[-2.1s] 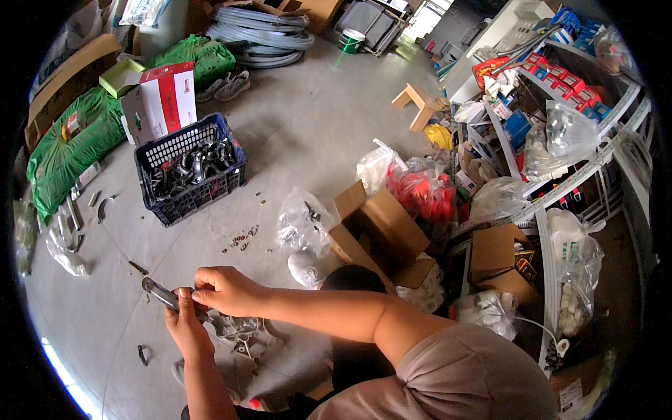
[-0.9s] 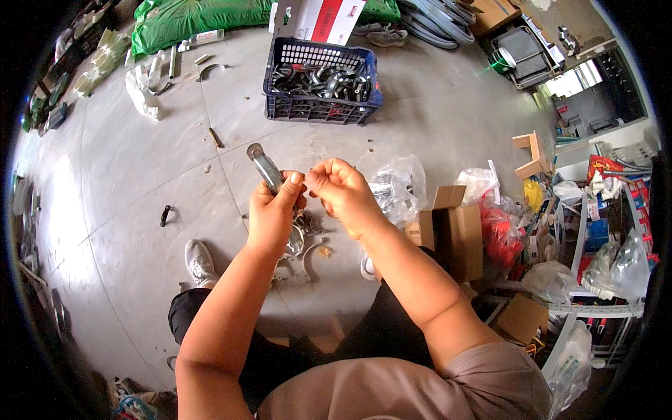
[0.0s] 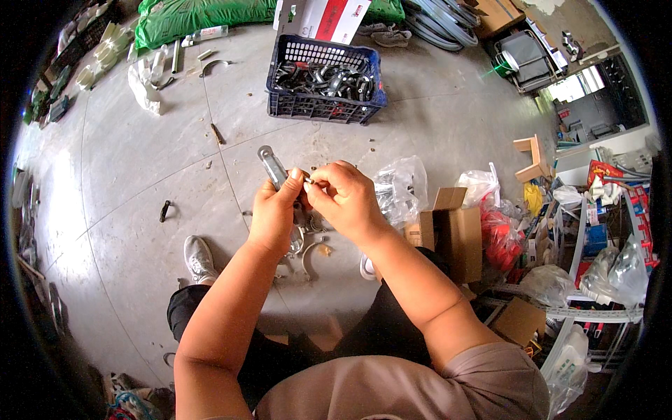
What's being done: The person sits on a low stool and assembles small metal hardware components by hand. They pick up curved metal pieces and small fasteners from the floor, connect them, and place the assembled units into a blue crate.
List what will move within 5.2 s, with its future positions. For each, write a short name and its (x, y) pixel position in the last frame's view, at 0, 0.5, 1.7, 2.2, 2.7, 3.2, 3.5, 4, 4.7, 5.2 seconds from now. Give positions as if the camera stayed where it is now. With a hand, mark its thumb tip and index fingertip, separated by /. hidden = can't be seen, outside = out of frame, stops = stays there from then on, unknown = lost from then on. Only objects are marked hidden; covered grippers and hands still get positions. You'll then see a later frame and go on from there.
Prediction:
curved metal pipe clamp: (277, 175) (285, 181) (317, 194) (319, 197) (320, 201) (319, 204) (318, 210) (325, 195) stops
small metal screw: (309, 181) (314, 179) (316, 172) (316, 175) (317, 180) hidden hidden hidden (326, 162) (322, 157)
left hand: (296, 169)/(302, 180) (297, 170)/(310, 173) (340, 208)/(339, 215) (343, 218)/(338, 221) (345, 223)/(338, 226) (341, 226)/(339, 226) (341, 226)/(341, 222) (333, 213)/(326, 214) (331, 210)/(317, 206) (292, 178)/(294, 179)
right hand: (313, 187)/(320, 183) (317, 184)/(323, 180) (320, 180)/(328, 177) (321, 183)/(327, 183) (318, 188)/(327, 187) (316, 184)/(317, 171) (312, 186)/(309, 172) (325, 185)/(332, 164) (324, 185)/(338, 165) (327, 163)/(325, 159)

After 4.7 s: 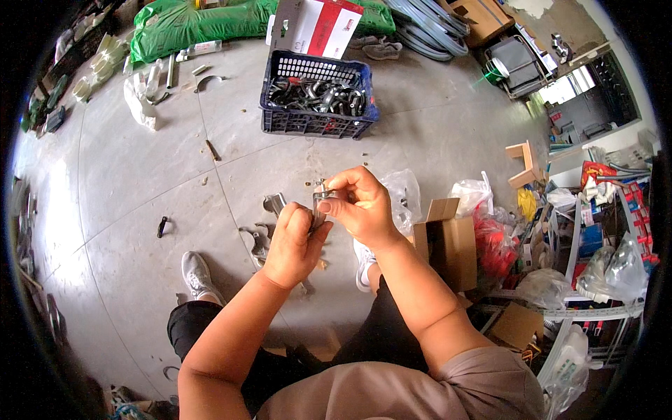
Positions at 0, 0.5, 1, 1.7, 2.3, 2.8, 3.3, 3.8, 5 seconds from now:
curved metal pipe clamp: (319, 208) (323, 211) (316, 222) (317, 227) (314, 229) stops
small metal screw: (320, 184) (316, 178) (309, 200) (304, 202) (303, 207) (303, 207) hidden hidden hidden
left hand: (325, 228)/(312, 225) (287, 198)/(289, 199) (286, 193)/(291, 187) (295, 204)/(298, 195) (296, 205)/(298, 205) (296, 207)/(299, 206) (296, 209)/(299, 195) (290, 207)/(294, 184) (294, 210)/(295, 189)
right hand: (319, 205)/(332, 186) (320, 184)/(319, 179) (320, 208)/(314, 201) (310, 210)/(307, 208) (309, 214)/(307, 210) stops

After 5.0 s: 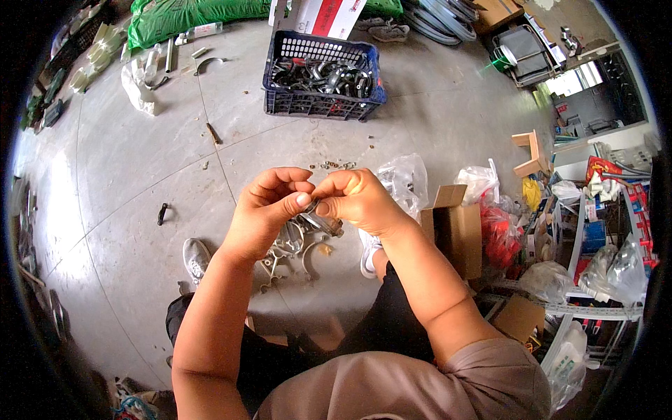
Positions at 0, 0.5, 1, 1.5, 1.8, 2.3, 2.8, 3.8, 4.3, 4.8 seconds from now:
curved metal pipe clamp: (321, 219) (326, 218) (332, 215) (323, 195) (289, 193) (288, 188) (292, 189) (283, 181) (284, 179) (266, 181)
small metal screw: hidden (310, 197) (356, 156) (374, 140) hidden hidden hidden hidden hidden hidden
small metal screw: hidden hidden hidden hidden hidden (342, 183) (339, 192) (320, 187) (321, 187) (305, 186)
left hand: (300, 197)/(302, 175) (301, 198)/(302, 176) (259, 173)/(262, 158) (296, 196)/(304, 172) (278, 186)/(285, 181) (298, 191)/(298, 182) (319, 200)/(305, 182) (309, 188)/(293, 173) (309, 188)/(293, 173) (290, 187)/(276, 172)
right hand: (317, 206)/(315, 200) (317, 203)/(316, 198) (365, 169)/(352, 157) (371, 145)/(355, 149) (362, 160)/(355, 149) (352, 179)/(337, 154) (349, 184)/(347, 183) (328, 181)/(325, 192) (328, 181)/(324, 191) (308, 182)/(308, 195)

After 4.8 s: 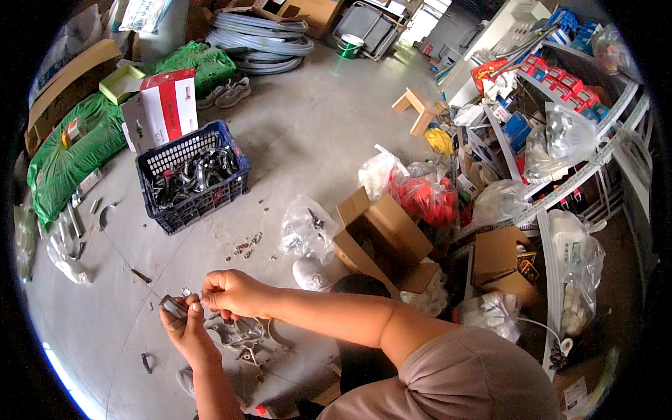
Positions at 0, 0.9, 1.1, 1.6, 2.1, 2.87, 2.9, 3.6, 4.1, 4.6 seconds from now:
curved metal pipe clamp: (176, 309) (186, 307) (186, 308) (185, 312) (199, 306) (214, 304) (214, 305) (212, 293) (219, 302) (219, 305)
small metal screw: (201, 299) (201, 298) (200, 298) (205, 293) (209, 287) (204, 292) (204, 292) (201, 290) (204, 282) (208, 284)
left hand: (194, 304)/(180, 298) (191, 302)/(192, 299) (194, 302)/(193, 299) (185, 298)/(189, 302) (206, 299)/(205, 291) (202, 308)/(214, 289) (202, 308)/(214, 289) (219, 307)/(224, 290) (194, 299)/(221, 288) (209, 296)/(225, 293)
right hand: (200, 295)/(208, 304) (207, 300)/(208, 296) (206, 300)/(210, 299) (209, 299)/(209, 296) (212, 279)/(211, 278) (213, 293)/(210, 289) (213, 293)/(210, 289) (213, 290)/(208, 287) (211, 281)/(208, 280) (213, 280)/(211, 279)

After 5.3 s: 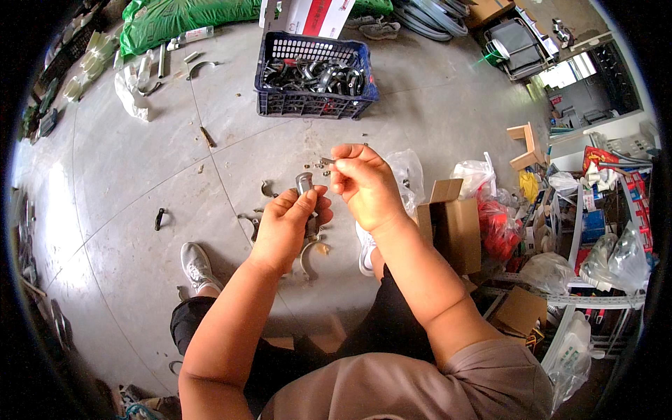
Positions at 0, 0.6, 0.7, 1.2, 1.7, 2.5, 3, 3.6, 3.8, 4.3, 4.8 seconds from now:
curved metal pipe clamp: (309, 197) (313, 197) (311, 198) (309, 207) (298, 203) (302, 214) (308, 210) (313, 210) (313, 207) (320, 207) (320, 203)
small metal screw: (328, 161) (321, 192) (319, 194) (310, 202) (311, 197) (312, 188) (309, 186) (310, 191) (312, 186) (317, 175) (315, 174)
left hand: (311, 192)/(323, 192) (321, 206)/(323, 208) (319, 207)/(316, 211) (317, 216)/(303, 224) (303, 205)/(311, 215) (292, 196)/(313, 195) (300, 192)/(315, 194) (313, 203)/(321, 205) (319, 209)/(325, 211) (309, 197)/(318, 193) (289, 180)/(291, 171)
right hand: (343, 158)/(338, 160) (325, 184)/(315, 186) (323, 189)/(313, 191) (314, 198)/(311, 203) (330, 180)/(319, 177) (320, 187)/(319, 184) (320, 188)/(313, 182) (322, 195)/(319, 189) (319, 197)/(322, 179) (320, 185)/(316, 178) (326, 176)/(325, 179)

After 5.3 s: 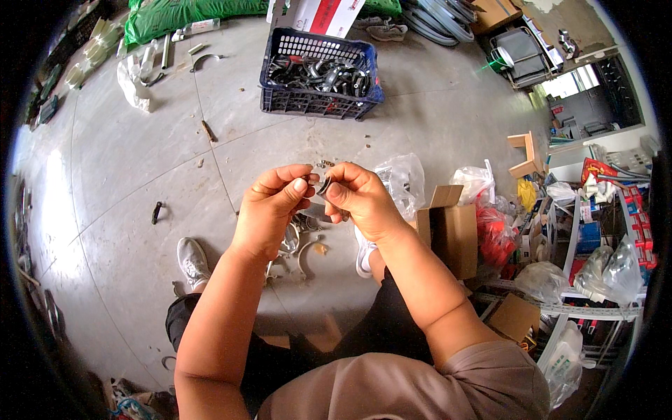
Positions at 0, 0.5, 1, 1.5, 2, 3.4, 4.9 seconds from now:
curved metal pipe clamp: (322, 197) (323, 195) (322, 196) (320, 199) (321, 195) (323, 193) (407, 196)
small metal screw: (318, 184) (319, 181) (320, 183) (317, 186) (314, 188) (313, 185) (402, 176)
left hand: (302, 180)/(306, 170) (305, 182)/(310, 170) (306, 181)/(311, 171) (301, 183)/(302, 163) (301, 181)/(305, 172) (299, 182)/(307, 178) (280, 267)/(277, 269)
right hand: (328, 186)/(325, 187) (327, 184)/(329, 185) (326, 186)/(326, 187) (323, 190)/(324, 189) (319, 195)/(323, 194) (320, 190)/(325, 193) (408, 184)/(404, 188)

